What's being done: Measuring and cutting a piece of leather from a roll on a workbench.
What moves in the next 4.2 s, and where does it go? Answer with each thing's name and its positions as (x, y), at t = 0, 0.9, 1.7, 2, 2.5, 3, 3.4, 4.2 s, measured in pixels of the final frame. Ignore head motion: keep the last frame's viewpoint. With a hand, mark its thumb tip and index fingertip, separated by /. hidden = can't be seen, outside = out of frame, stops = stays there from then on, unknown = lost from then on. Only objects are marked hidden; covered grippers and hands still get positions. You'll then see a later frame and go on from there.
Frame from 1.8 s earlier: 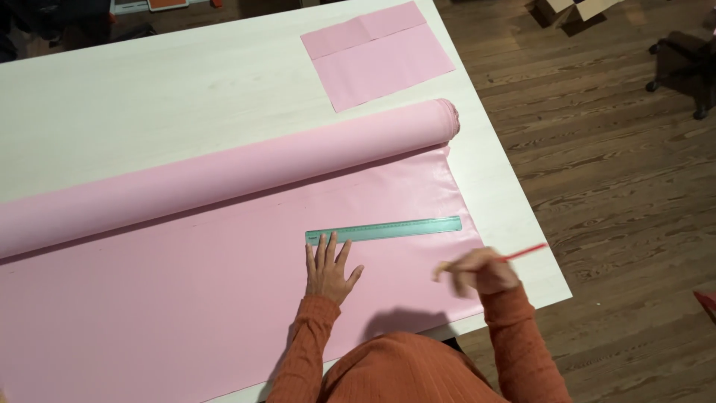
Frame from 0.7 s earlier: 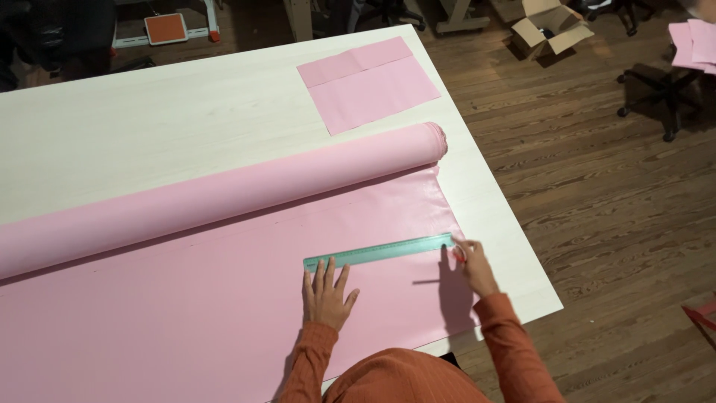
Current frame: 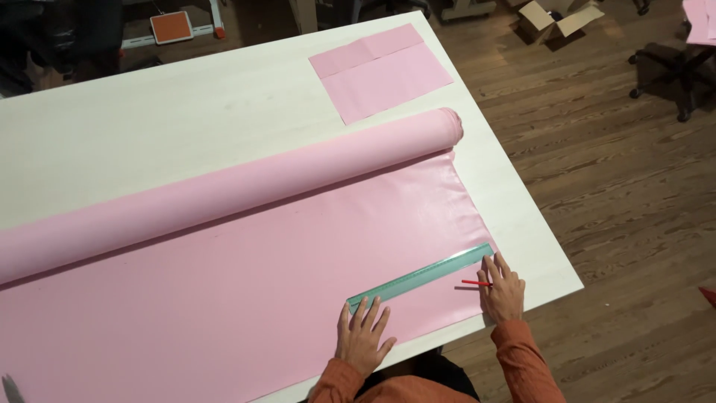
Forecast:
green transparent ruler: (420, 278) (418, 286) (422, 285) (423, 285) (424, 285) (422, 285) (417, 287) (418, 295)
red pencil: (483, 284) (486, 289) (488, 290) (489, 289) (490, 291) (490, 293) (499, 297) (507, 302)
left hand: (395, 339)/(387, 306) (376, 321)/(359, 301) (379, 323)/(361, 305) (379, 323)/(362, 305) (379, 323)/(362, 303) (377, 324)/(355, 306) (373, 333)/(359, 319) (368, 345)/(357, 331)
right hand: (479, 273)/(487, 257) (480, 280)/(489, 264) (487, 281)/(491, 265) (487, 281)/(491, 265) (490, 283)/(493, 267) (487, 282)/(491, 266) (486, 291)/(492, 267) (490, 289)/(495, 269)

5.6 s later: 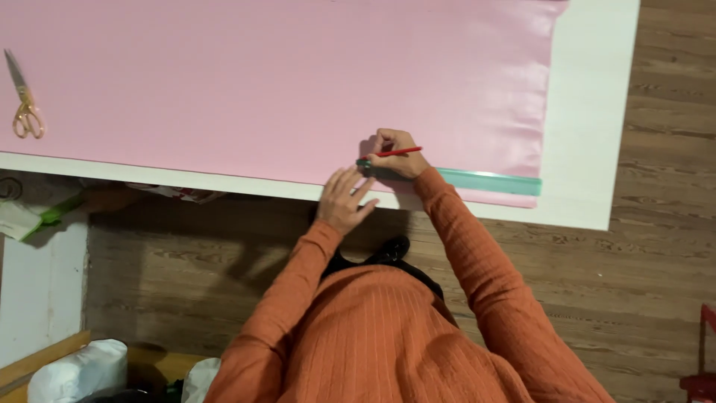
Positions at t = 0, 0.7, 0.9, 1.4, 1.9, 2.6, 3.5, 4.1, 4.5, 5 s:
red pencil: (396, 152) (394, 154) (395, 154) (459, 147) (457, 182) (455, 185) (407, 151) (391, 151) stops
right hand: (368, 157)/(380, 153) (369, 157)/(380, 155) (368, 158)/(380, 156) (436, 125)/(429, 127) (428, 190)/(437, 167) (422, 190)/(433, 170) (375, 152)/(380, 147) (361, 156)/(371, 155) stops

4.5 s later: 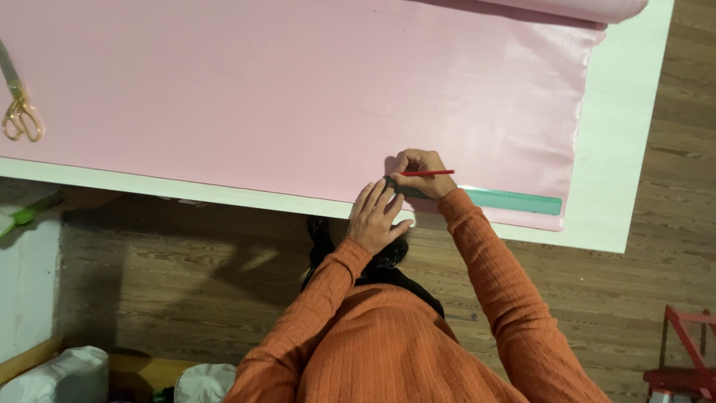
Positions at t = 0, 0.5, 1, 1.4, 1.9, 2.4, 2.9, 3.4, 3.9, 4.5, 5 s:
green transparent ruler: (473, 197) (474, 202) (479, 202) (480, 213) (427, 222) (336, 165) (342, 155) (342, 155) (351, 137) (363, 126) (362, 126)
red pencil: (423, 172) (424, 174) (502, 184) (517, 252) (530, 263) outside outside outside (325, 253) (359, 251) (359, 247)
left hand: (411, 220)/(399, 196) (411, 224)/(400, 198) (409, 218)/(402, 193) (402, 210)/(408, 193) (352, 185)/(363, 178) (336, 55)/(343, 61) (347, 30)/outside outside (339, 152)/(364, 80) (361, 143)/(376, 71) (361, 143)/(375, 73)
right hand: (392, 176)/(403, 174) (393, 176)/(401, 175) (501, 165)/(493, 146) (510, 230)/(508, 213) (523, 239)/(523, 220) outside outside outside (337, 248)/(322, 229) (366, 242)/(358, 210) (371, 240)/(361, 208)

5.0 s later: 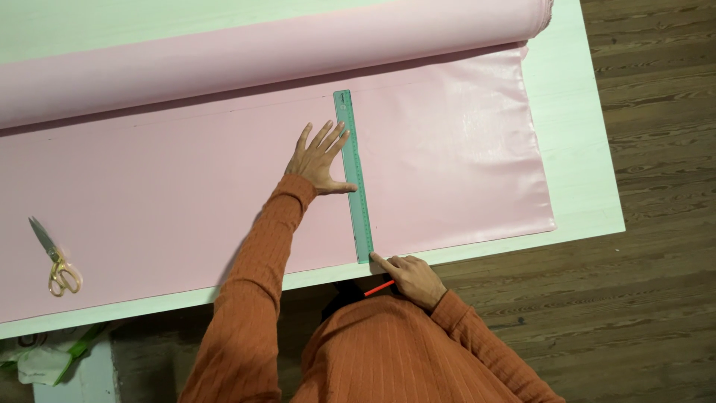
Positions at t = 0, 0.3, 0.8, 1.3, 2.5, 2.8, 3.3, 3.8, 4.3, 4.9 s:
red pencil: (385, 285) (388, 286) (390, 284) (388, 286) (384, 286) (385, 285) (385, 285) (382, 287) (381, 286) (426, 273)
right hand: (394, 275)/(375, 250) (397, 274)/(377, 253) (399, 275)/(381, 251) (397, 275)/(378, 252) (392, 277)/(374, 251) (393, 276)/(374, 251) (389, 278)/(373, 251) (391, 276)/(371, 253) (390, 276)/(371, 254) (422, 267)/(415, 247)

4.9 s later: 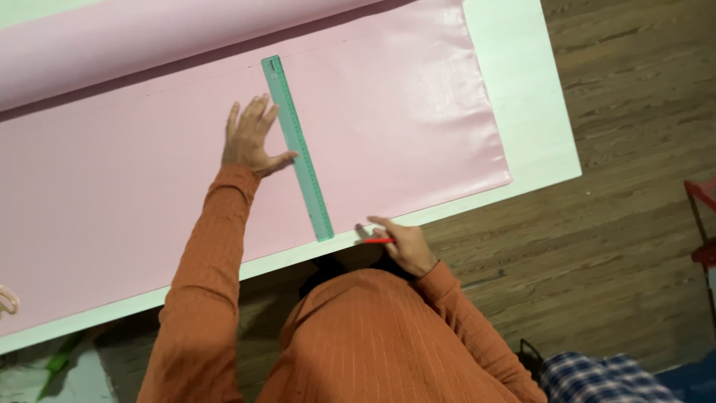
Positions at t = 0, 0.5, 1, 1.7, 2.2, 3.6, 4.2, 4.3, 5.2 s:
red pencil: (383, 241) (514, 141) (536, 122) (532, 121) (533, 120) (540, 111) (492, 57) (495, 74) (545, 136)
left hand: (299, 156)/(276, 105) (403, 142)/(389, 114) (445, 68)/(443, 42) (476, 204)/(483, 184) (479, 216)/(496, 205) (477, 217)/(483, 214) (465, 220)/(471, 218) (465, 219)/(471, 216) (474, 224)/(485, 219)
right hand: (379, 235)/(369, 215) (511, 136)/(502, 132) (525, 120)/(512, 126) (523, 121)/(510, 128) (522, 121)/(512, 127) (529, 111)/(509, 112) (484, 49)/(477, 69) (488, 63)/(471, 75) (541, 134)/(514, 138)

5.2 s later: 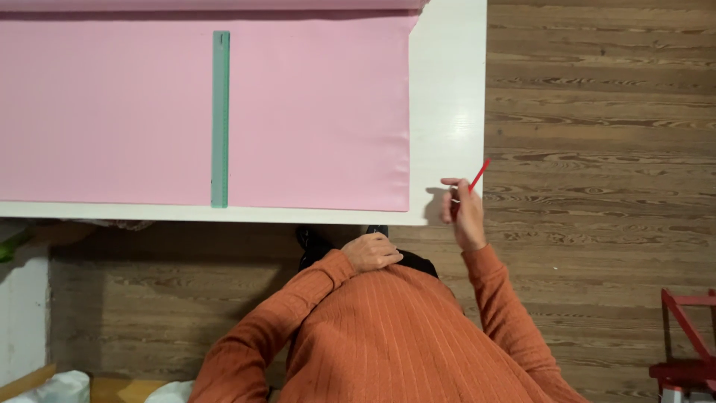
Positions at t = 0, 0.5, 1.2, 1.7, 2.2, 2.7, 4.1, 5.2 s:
red pencil: (472, 186) (449, 172) (456, 161) (454, 165) (455, 166) (462, 162) (463, 166) (465, 176)
left hand: (389, 257)/(401, 254) (386, 262)/(395, 260) (385, 260)/(395, 258) (382, 259)/(391, 257) (362, 256)/(367, 251) (299, 233)/(280, 200) (247, 190)/(252, 181) (289, 171)/(291, 164)
right hand: (464, 182)/(445, 181) (451, 178)/(453, 164) (460, 164)/(447, 172) (457, 168)/(447, 175) (457, 170)/(448, 178) (462, 168)/(455, 178) (463, 171)/(455, 181) (463, 182)/(455, 190)

